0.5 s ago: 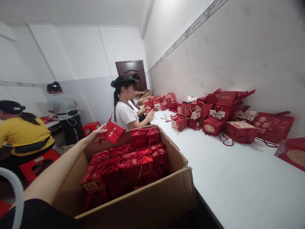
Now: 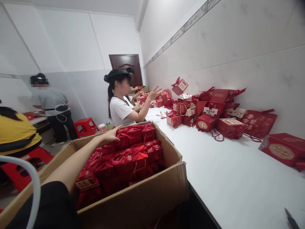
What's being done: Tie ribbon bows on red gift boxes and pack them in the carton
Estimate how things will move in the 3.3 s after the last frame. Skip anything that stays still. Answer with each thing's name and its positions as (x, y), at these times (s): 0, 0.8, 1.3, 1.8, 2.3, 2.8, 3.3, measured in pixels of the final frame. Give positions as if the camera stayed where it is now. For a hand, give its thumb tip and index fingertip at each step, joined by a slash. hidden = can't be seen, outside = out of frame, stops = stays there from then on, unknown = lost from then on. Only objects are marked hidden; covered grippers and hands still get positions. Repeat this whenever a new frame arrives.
pen with black grip: (293, 221) (275, 216) (282, 203) (296, 201) outside outside outside
left hand: (119, 140)/(123, 126) (246, 209)/(236, 192) (239, 213)/(233, 195) (236, 206)/(230, 195) (235, 203)/(230, 196) (235, 203)/(230, 193) (235, 203)/(231, 193)

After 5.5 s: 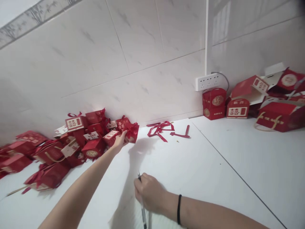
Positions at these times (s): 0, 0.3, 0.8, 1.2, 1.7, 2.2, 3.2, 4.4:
red gift box with bow and gold emblem: hidden (99, 161) outside outside outside outside outside outside
pen with black grip: (142, 202) (145, 196) (127, 173) (138, 185) (137, 196) outside outside (151, 203)
right hand: (137, 190)/(137, 189) (138, 188)/(138, 189) (106, 180)/(118, 177) (120, 181)/(126, 182) (122, 187)/(122, 187) outside outside unknown

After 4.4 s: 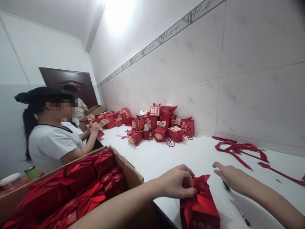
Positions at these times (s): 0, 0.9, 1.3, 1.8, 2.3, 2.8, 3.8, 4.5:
red gift box with bow and gold emblem: (199, 205) (196, 201) (197, 201) (197, 198) (199, 200) (199, 200) stops
left hand: (195, 195)/(190, 190) (195, 187)/(189, 186) (197, 189)/(188, 184) (193, 177)/(187, 180) (195, 183)/(188, 184) (194, 181)/(189, 184) (193, 181)/(190, 183) (194, 183)/(193, 186)

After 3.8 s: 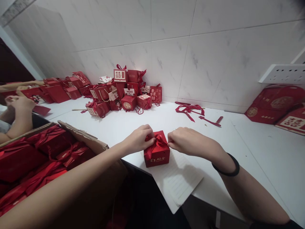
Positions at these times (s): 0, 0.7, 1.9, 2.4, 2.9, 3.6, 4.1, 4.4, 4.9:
right hand: (171, 142)/(179, 146) (181, 150)/(185, 159) (165, 133)/(161, 136) (163, 134)/(162, 133) (166, 134)/(159, 132) (167, 134)/(163, 135) (162, 128)/(161, 133) (164, 129)/(164, 131) (164, 132)/(168, 135)

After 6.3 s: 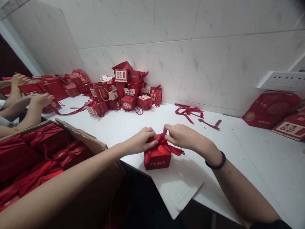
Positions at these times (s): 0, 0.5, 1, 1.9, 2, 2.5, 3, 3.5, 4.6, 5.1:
left hand: (158, 142)/(155, 145) (157, 139)/(157, 143) (158, 140)/(155, 144) (155, 143)/(156, 143) (155, 143)/(156, 143) (156, 143)/(157, 144) (148, 140)/(149, 139) (147, 133)/(145, 135) (148, 141)/(144, 144) (142, 138)/(140, 144)
right hand: (168, 135)/(170, 139) (164, 139)/(173, 143) (160, 136)/(167, 138) (161, 133)/(169, 138) (161, 132)/(167, 137) (162, 134)/(169, 138) (165, 139)/(173, 143) (163, 134)/(174, 143) (168, 143)/(176, 147) (171, 144)/(175, 148)

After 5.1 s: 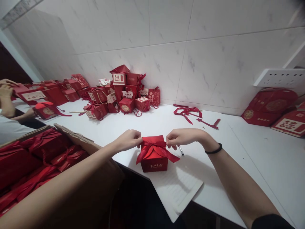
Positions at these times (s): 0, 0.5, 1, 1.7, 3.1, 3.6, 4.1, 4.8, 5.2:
pen with black grip: (181, 150) (181, 150) (181, 150) (179, 144) (179, 140) stops
left hand: (140, 140)/(138, 146) (148, 143)/(151, 138) (146, 153)/(155, 143) (147, 163)/(157, 141) unknown
right hand: (169, 145)/(173, 150) (172, 140)/(176, 143) (174, 139)/(180, 142) (175, 138)/(181, 142) (171, 142)/(176, 142) unknown

